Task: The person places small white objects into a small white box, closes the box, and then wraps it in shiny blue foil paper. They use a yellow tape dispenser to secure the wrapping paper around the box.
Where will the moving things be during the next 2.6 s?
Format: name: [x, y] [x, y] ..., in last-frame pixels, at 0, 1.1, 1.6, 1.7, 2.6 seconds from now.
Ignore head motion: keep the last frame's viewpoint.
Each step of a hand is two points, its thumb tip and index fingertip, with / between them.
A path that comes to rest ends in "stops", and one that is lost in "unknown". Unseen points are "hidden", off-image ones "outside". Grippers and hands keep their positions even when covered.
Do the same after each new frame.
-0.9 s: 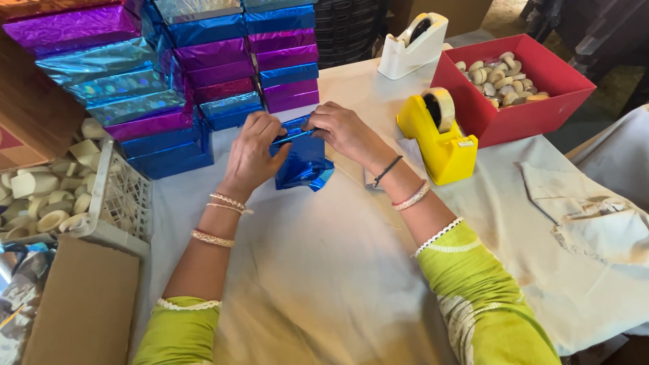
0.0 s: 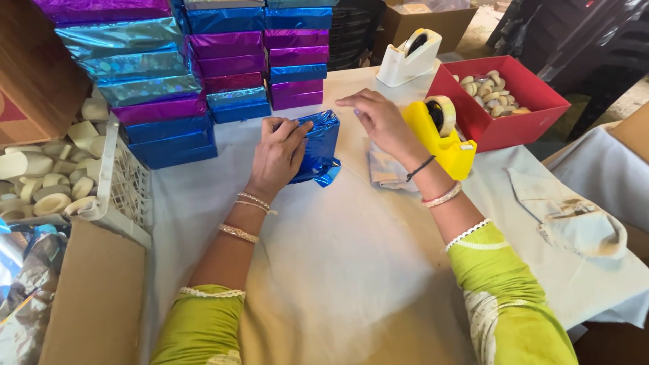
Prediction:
right hand: [355, 111]/[339, 102] [476, 133]/[480, 135] [470, 133]/[469, 136] [472, 130]/[471, 135] [486, 139]/[489, 141]

